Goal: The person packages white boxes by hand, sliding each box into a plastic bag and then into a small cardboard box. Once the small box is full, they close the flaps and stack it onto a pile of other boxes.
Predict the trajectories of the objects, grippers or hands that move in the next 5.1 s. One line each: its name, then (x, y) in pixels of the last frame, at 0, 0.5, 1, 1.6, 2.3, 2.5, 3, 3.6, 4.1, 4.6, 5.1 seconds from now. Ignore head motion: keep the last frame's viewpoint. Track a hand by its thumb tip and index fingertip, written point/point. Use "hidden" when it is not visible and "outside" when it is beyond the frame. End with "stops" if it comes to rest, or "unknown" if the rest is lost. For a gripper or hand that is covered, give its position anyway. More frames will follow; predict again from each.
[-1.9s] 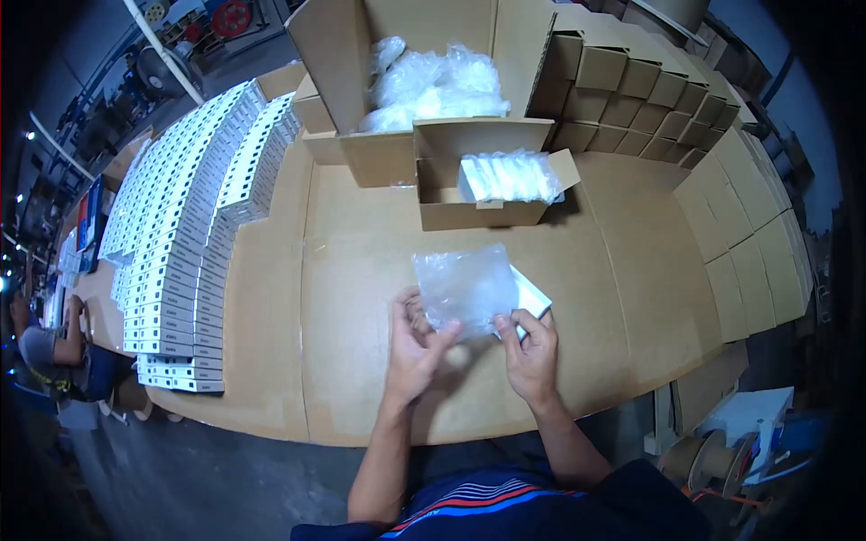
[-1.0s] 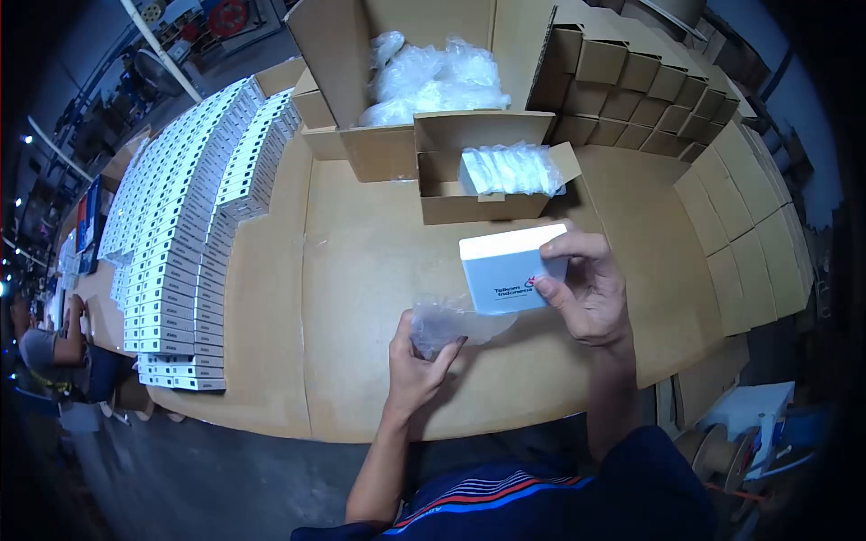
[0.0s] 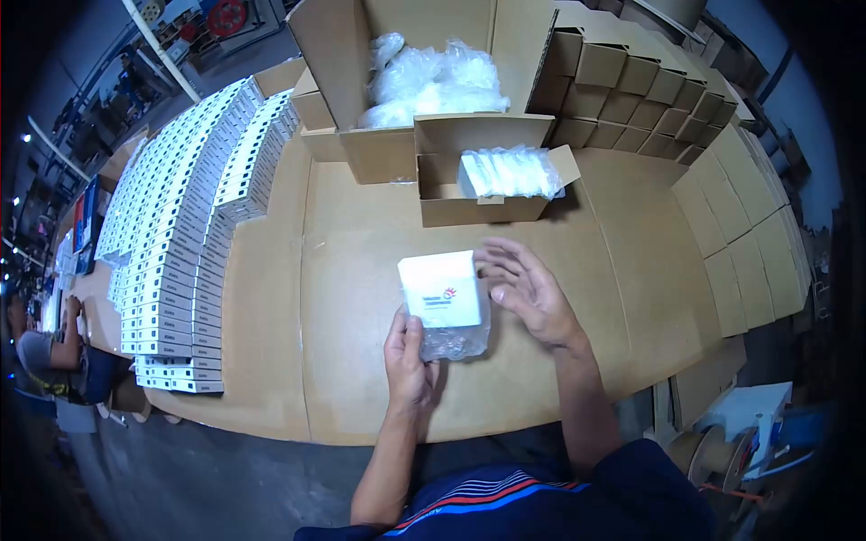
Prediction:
white box with logo: (441, 289) (448, 294) (451, 308) (454, 323) (456, 326) (457, 317) (454, 324) (448, 326) (455, 324) stops
clear plastic bag: (449, 327) (447, 308) (449, 309) (453, 322) (454, 326) (454, 316) (451, 322) stops
left hand: (411, 317)/(421, 298) (399, 315)/(410, 292) (402, 312)/(408, 282) (408, 328)/(416, 293) (410, 329)/(416, 292) (408, 326)/(413, 292) (423, 314)/(429, 305) (409, 311)/(417, 313) (426, 314)/(435, 305) (405, 305)/(426, 308) (446, 335)/(444, 314)
right hand: (494, 282)/(480, 253) (489, 297)/(485, 290) (492, 295)/(484, 285) (481, 303)/(475, 305) (483, 314)/(483, 314) (489, 287)/(482, 292) (479, 315)/(476, 284) (462, 333)/(457, 316) (477, 305)/(460, 303) (471, 337)/(464, 311) (473, 336)/(466, 309)

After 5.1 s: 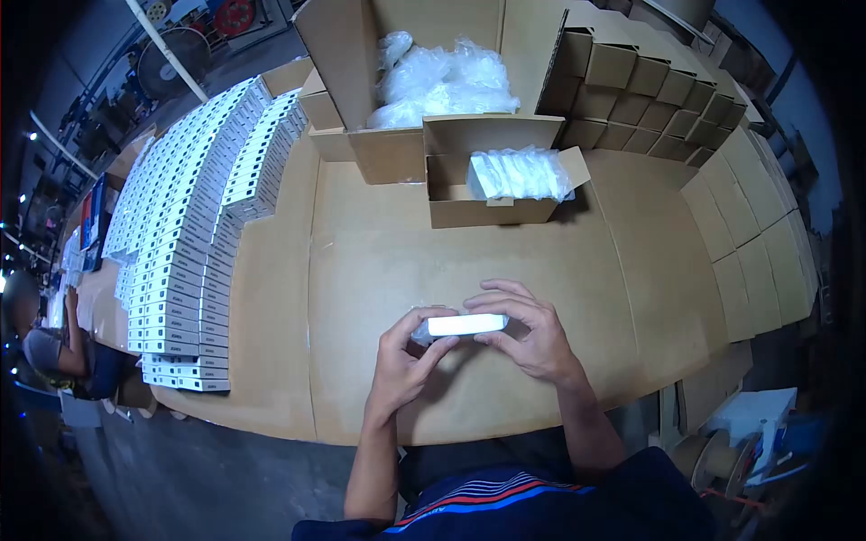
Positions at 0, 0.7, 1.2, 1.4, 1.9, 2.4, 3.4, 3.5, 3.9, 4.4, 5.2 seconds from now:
white box with logo: (464, 325) (481, 179) (469, 173) stops
clear plastic bag: (456, 327) (476, 173) (465, 170) stops
white box with logo: hidden hidden hidden hidden (230, 204) (232, 205) (491, 1) (492, 2) (491, 15) (498, 25) (523, 275)
clear plastic bag: hidden hidden hidden hidden hidden hidden (430, 56) (434, 58) (431, 31) (437, 47) (484, 312)
left hand: (454, 339)/(452, 317) (445, 268)/(427, 215) (441, 246)/(430, 195) (439, 248)/(429, 195) (252, 222)/(228, 194) (247, 228)/(240, 213) (431, 56)/(432, 46) (423, 60)/(424, 53) (410, 26)/(404, 25) (395, 75)/(380, 71) (462, 302)/(462, 297)
right hand: (481, 340)/(474, 312) (498, 205)/(507, 189) (471, 187)/(480, 184) (472, 190)/(479, 190) (302, 215)/(280, 186) (274, 198)/(247, 177) (478, 29)/(470, 14) (476, 29)/(470, 14) (458, 36)/(469, 24) (479, 42)/(473, 51) (513, 329)/(503, 293)

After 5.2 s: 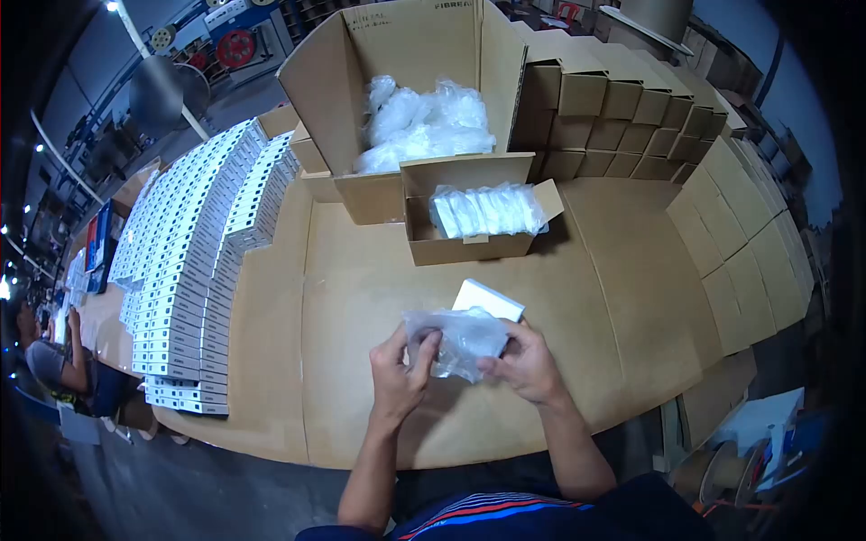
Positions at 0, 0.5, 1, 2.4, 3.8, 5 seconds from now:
white box with logo: (487, 308) (489, 322) (486, 344) (488, 316) (426, 322) (430, 346)
clear plastic bag: (455, 344) (456, 354) (452, 364) (449, 369) (431, 363) (429, 339)
left hand: (435, 335)/(435, 330) (443, 359)/(432, 334) (424, 328)/(419, 332) (455, 380)/(443, 359) (440, 374)/(426, 346) (395, 342)/(396, 314)
right hand: (481, 359)/(473, 326) (471, 348)/(476, 345) (473, 378)/(480, 363) (511, 332)/(522, 307) (463, 318)/(437, 311) (460, 330)/(461, 322)

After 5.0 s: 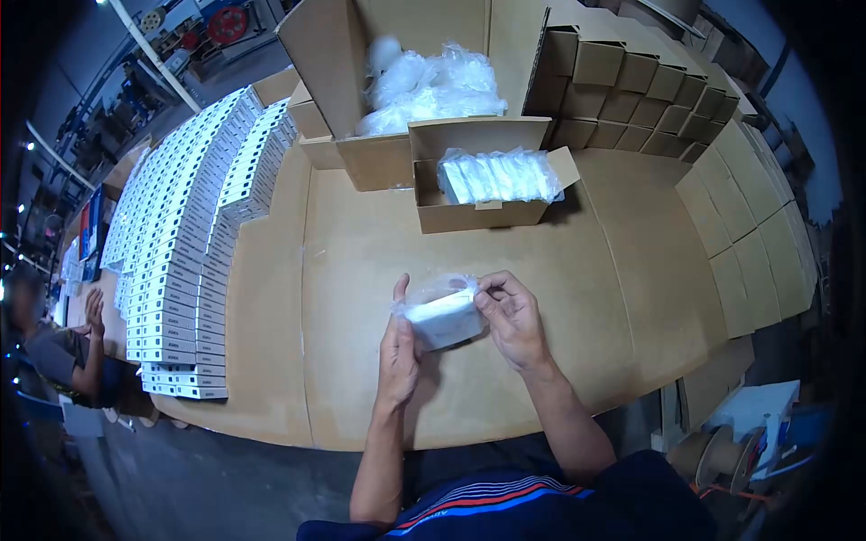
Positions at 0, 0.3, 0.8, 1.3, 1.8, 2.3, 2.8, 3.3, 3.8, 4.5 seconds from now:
white box with logo: (442, 319) (444, 323) (446, 328) (447, 329) (449, 322) (467, 241) (442, 166) (441, 178) stops
clear plastic bag: (441, 311) (441, 316) (441, 322) (443, 324) (445, 325) (463, 239) (440, 161) (438, 175) stops
left hand: (405, 315)/(404, 285) (428, 315)/(430, 300) (416, 310)/(425, 326) (402, 311)/(420, 317) (441, 337)/(443, 311) (436, 289)/(413, 241) (430, 246)/(406, 196) (429, 247)/(406, 198) (360, 258)/(329, 214) (245, 226)/(229, 198)
right hand: (475, 301)/(475, 293) (461, 315)/(465, 301) (467, 318)/(461, 306) (468, 339)/(457, 312) (470, 336)/(462, 310) (487, 251)/(493, 231) (447, 182)/(455, 170) (443, 191)/(451, 191) (429, 216)/(440, 175) (270, 201)/(243, 174)

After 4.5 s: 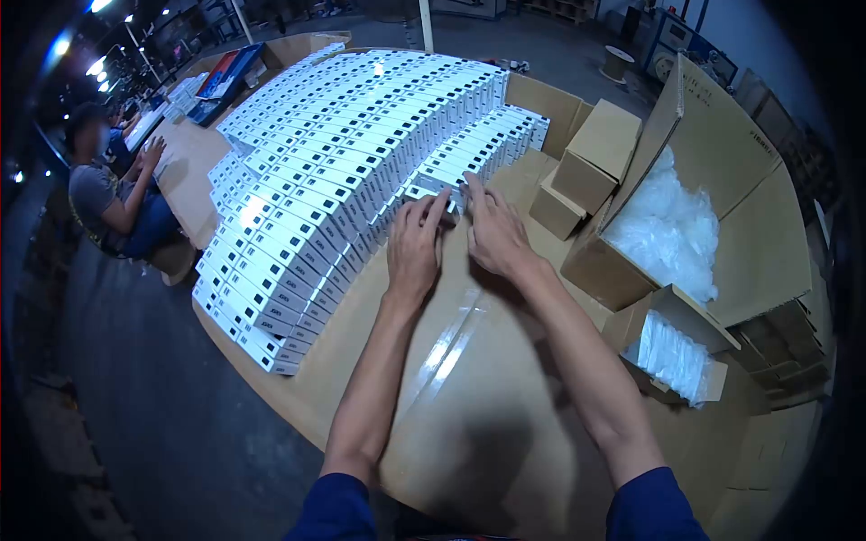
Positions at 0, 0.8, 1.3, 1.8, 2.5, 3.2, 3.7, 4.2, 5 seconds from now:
white box with logo: (436, 193) (659, 311) (753, 208) (737, 191) (760, 218) (685, 402) (643, 458) (642, 466) (625, 473)
clear plastic bag: hidden hidden (673, 163) (712, 188) (742, 189) (657, 413) (591, 478) (599, 499) (596, 464)
left hand: (438, 232)/(444, 192) (628, 335)/(623, 317) (670, 163)/(665, 146) (714, 152)/(712, 161) (679, 164)/(670, 143) (672, 378)/(668, 380) (582, 474)/(595, 469) (605, 480)/(613, 474) (601, 485)/(600, 458)
right hand: (483, 226)/(472, 175) (659, 322)/(645, 319) (736, 219)/(737, 199) (721, 191)/(717, 197) (753, 214)/(742, 226) (668, 422)/(662, 420) (626, 478)/(617, 474) (623, 493)/(612, 494) (600, 487)/(606, 471)

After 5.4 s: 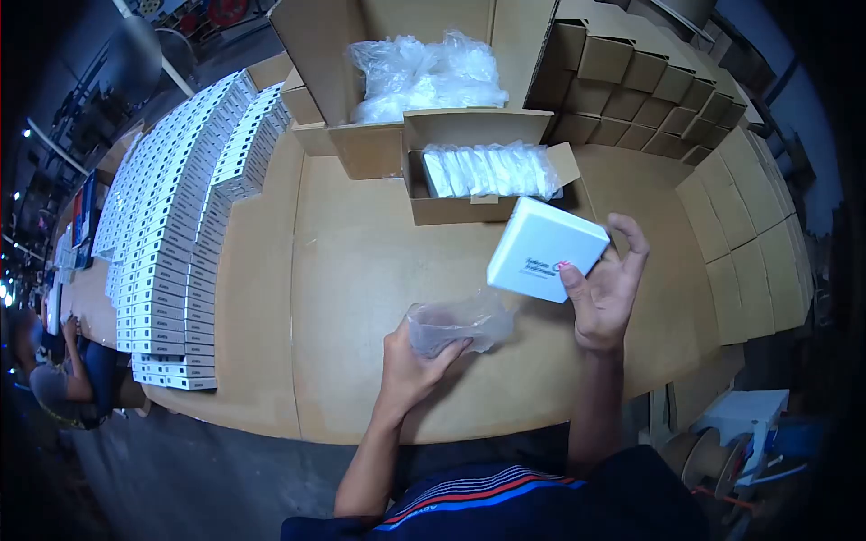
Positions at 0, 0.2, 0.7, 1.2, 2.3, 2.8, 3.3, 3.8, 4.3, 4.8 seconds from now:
white box with logo: (547, 250) (498, 263) (433, 285) (450, 290) (446, 312) (450, 320) (444, 320) (443, 322) (437, 314) (441, 164)
clear plastic bag: (459, 326) (463, 330) (456, 331) (455, 328) (445, 304) (446, 315) (441, 315) (437, 318) (435, 321) (437, 157)
left hand: (465, 341)/(448, 317) (466, 343)/(448, 315) (464, 339)/(442, 312) (460, 337)/(440, 306) (408, 304)/(417, 279) (427, 302)/(435, 300) (405, 298)/(412, 322) (402, 300)/(397, 276) (434, 326)/(431, 306) (418, 230)/(403, 184)
right hand: (562, 265)/(596, 216) (518, 282)/(526, 262) (466, 281)/(442, 270) (471, 271)/(479, 256) (486, 292)/(487, 287) (476, 307)/(480, 294) (470, 317)/(465, 302) (462, 330)/(453, 304) (464, 328)/(462, 313) (455, 177)/(468, 168)

